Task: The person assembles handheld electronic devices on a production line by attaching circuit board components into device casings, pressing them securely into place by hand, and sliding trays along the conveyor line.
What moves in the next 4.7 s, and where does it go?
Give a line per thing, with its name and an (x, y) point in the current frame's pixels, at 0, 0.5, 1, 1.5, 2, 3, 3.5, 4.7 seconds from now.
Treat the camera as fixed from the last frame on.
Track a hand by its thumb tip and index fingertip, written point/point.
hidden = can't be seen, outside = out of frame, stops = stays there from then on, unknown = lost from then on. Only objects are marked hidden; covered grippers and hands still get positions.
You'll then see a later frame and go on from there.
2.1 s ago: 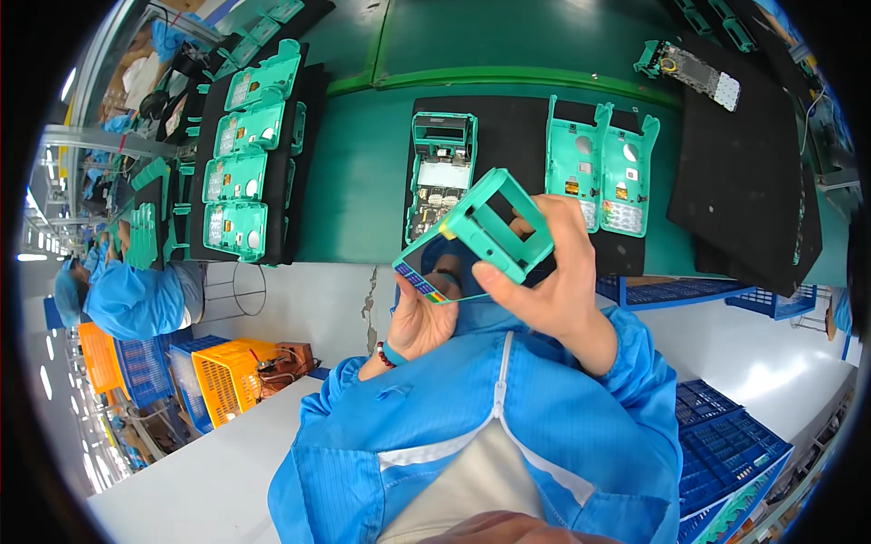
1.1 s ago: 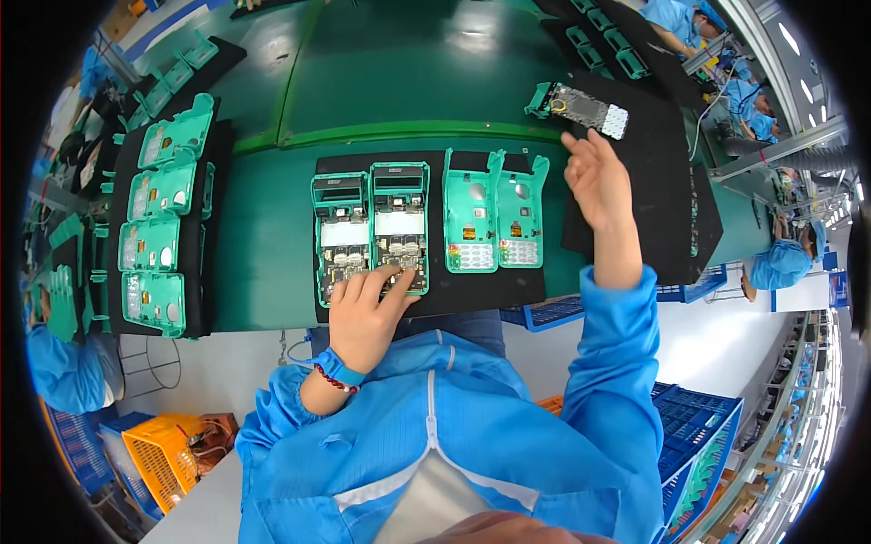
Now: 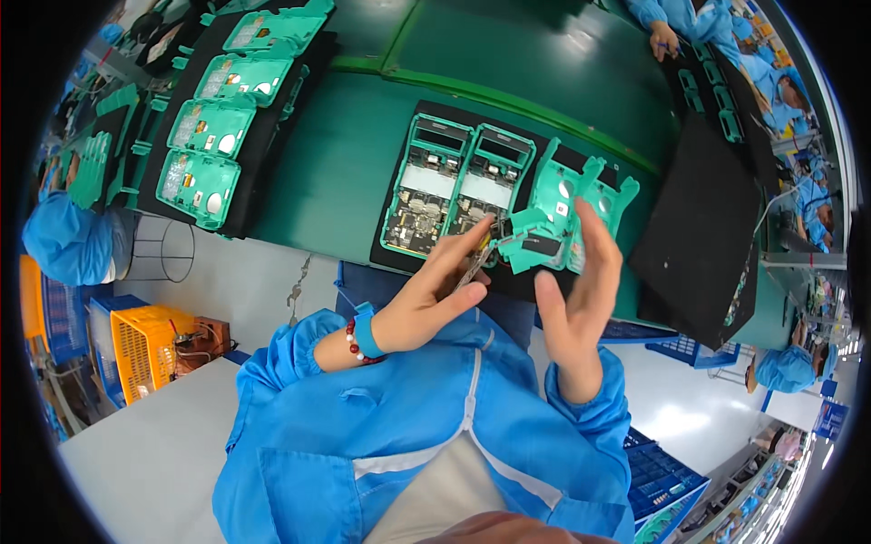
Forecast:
green terminal casing: (555, 190) (555, 190) (555, 190) (555, 190) (555, 190) (555, 190) (555, 190) (527, 232)
circuit board with green bracket: (490, 253) (486, 281) (488, 288) (488, 297) (494, 294) (516, 297) (501, 293) (540, 238)
left hand: (482, 291)/(483, 220) (486, 321)/(496, 245) (488, 329)/(489, 237) (478, 304)/(487, 269) (482, 307)/(486, 286) (487, 323)/(499, 309) (494, 296)/(506, 277) (498, 297)/(504, 286)
right hand: (537, 275)/(569, 220) (510, 281)/(518, 264) (518, 295)/(547, 251) (513, 311)/(549, 237) (501, 301)/(531, 269) (497, 317)/(523, 301) (510, 324)/(565, 269) (551, 228)/(585, 185)

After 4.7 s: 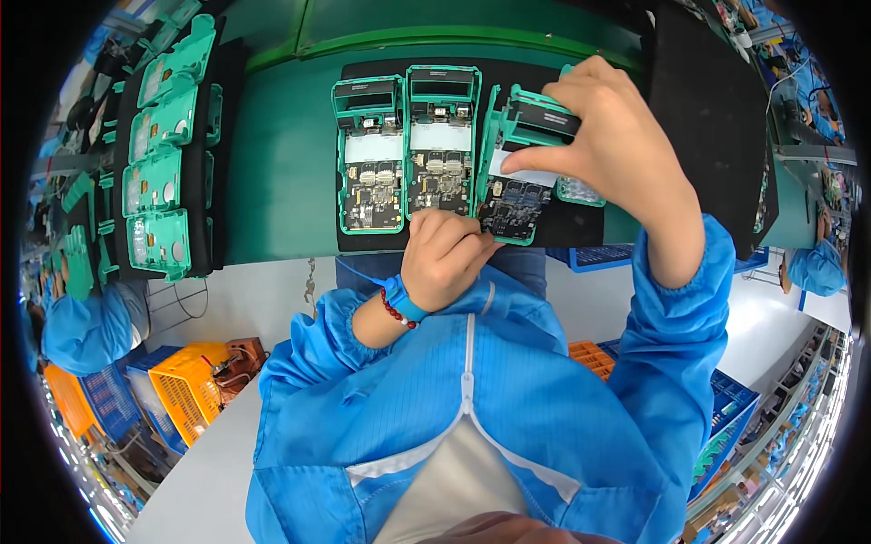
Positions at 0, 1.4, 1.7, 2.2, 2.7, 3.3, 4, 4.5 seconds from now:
green terminal casing: (501, 170) (503, 204) (457, 210) (460, 220) (474, 213) (484, 176) (503, 153) (513, 136)
circuit board with green bracket: (525, 170) (512, 186) hidden hidden hidden hidden (505, 160) (514, 140)
black foam sheet: (708, 122) (708, 122) (708, 122) (708, 122) (708, 122) (708, 122) (772, 150) hidden
left hand: (491, 248)/(492, 237) (452, 256)/(463, 220) (353, 229)/(402, 201) (356, 251)/(399, 220) (375, 248)/(409, 224) (429, 249)/(429, 216) (462, 238)/(499, 218) (506, 227)/(531, 204)
right hand: (522, 161)/(549, 100) (585, 212)/(616, 147) (490, 233)/(526, 170) (509, 228)/(521, 168) (542, 210)/(545, 163) (630, 207)/(690, 170) (793, 266)/(786, 259) (750, 226)/(734, 215)

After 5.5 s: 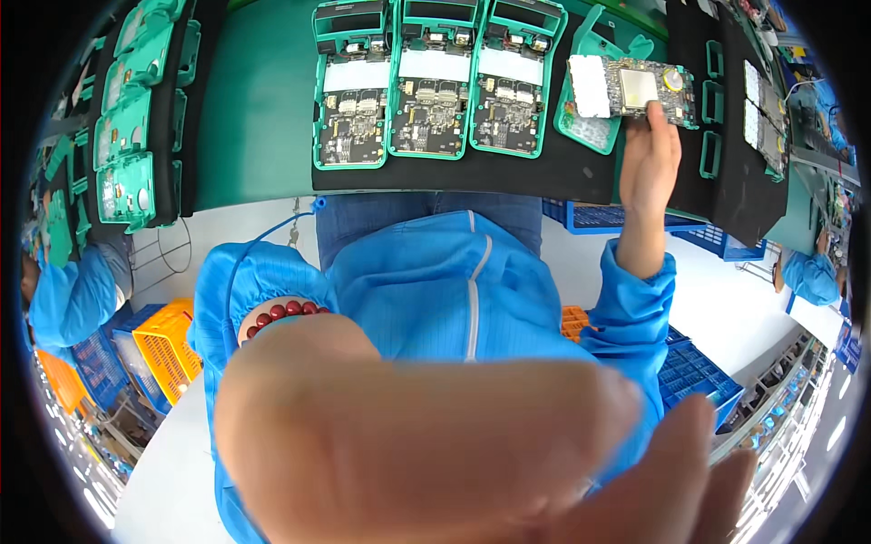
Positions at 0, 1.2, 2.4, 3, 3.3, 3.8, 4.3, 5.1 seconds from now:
green terminal casing: (596, 98) (596, 98) (596, 98) (596, 98) (596, 98) (596, 98) (596, 98) (569, 121)
circuit board with green bracket: (633, 88) (640, 106) (510, 184) (498, 197) (509, 193) (545, 196) (536, 230) (604, 131)
left hand: outside (450, 308)/(493, 280) (488, 238)/(500, 140) (494, 200)/(492, 166) (498, 209)/(496, 181) (511, 230)/(522, 205) (536, 187)/(556, 178) (538, 196)/(545, 192)
right hand: (661, 106)/(644, 94) (653, 127)/(645, 105) (581, 221)/(622, 127) (542, 212)/(563, 164) (518, 200)/(552, 160) (530, 214)/(562, 188) (559, 282)/(622, 166) (634, 129)/(669, 92)

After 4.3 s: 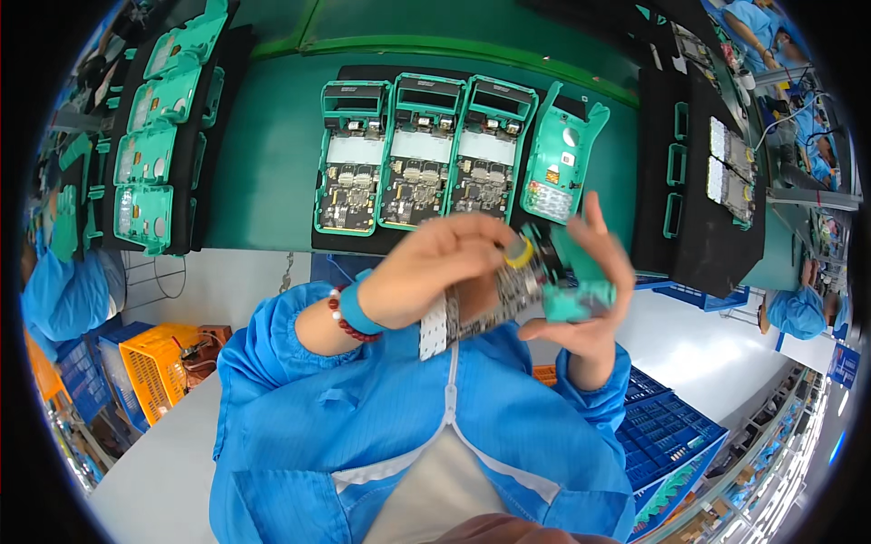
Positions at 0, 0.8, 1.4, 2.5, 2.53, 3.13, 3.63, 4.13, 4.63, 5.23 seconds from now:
green handheld terminal: (421, 151) (421, 151) (421, 151) (421, 151) (421, 151) (421, 151) (421, 151) (421, 151) (423, 216) (319, 87)
green handheld terminal: (352, 156) (352, 156) (352, 156) (352, 156) (352, 156) (352, 156) (352, 156) (352, 156) (354, 240) (311, 158)
green terminal casing: (489, 150) (489, 150) (489, 150) (489, 150) (489, 150) (489, 150) (489, 150) (489, 150) (484, 195) (318, 27)
green terminal casing: (562, 158) (543, 194) (558, 199) (507, 231) (504, 232) (488, 252) (555, 238) (570, 179) (539, 198) outside
circuit board with green bracket: (487, 155) (487, 155) (487, 155) (487, 155) (487, 155) (487, 155) (487, 155) (487, 155) (484, 205) (325, 30)
circuit board with green bracket: (497, 292) (577, 203) (566, 199) hidden hidden hidden hidden (569, 186) (535, 207) outside
black foam tray: (456, 166) (456, 166) (456, 166) (456, 166) (456, 166) (456, 166) (456, 166) (463, 161) (442, 207) (358, 107)
left hand: (493, 256)/(514, 248) (506, 262)/(511, 259) (505, 262)/(535, 243) (399, 222)/(436, 202) (391, 220)/(435, 205) (374, 224)/(424, 226) (463, 290)/(484, 255) (348, 174)/(311, 121) (333, 234)/(361, 216) (287, 179)/(307, 150)
right hand: (514, 337)/(569, 236) (590, 199)/(624, 161) (552, 175)/(588, 145) (516, 257)/(574, 185) (511, 262)/(571, 185) (488, 278)/(560, 200) (611, 254)/(608, 191) (583, 190)/(595, 169) (588, 216)/(589, 183) (497, 27)/(510, 20)

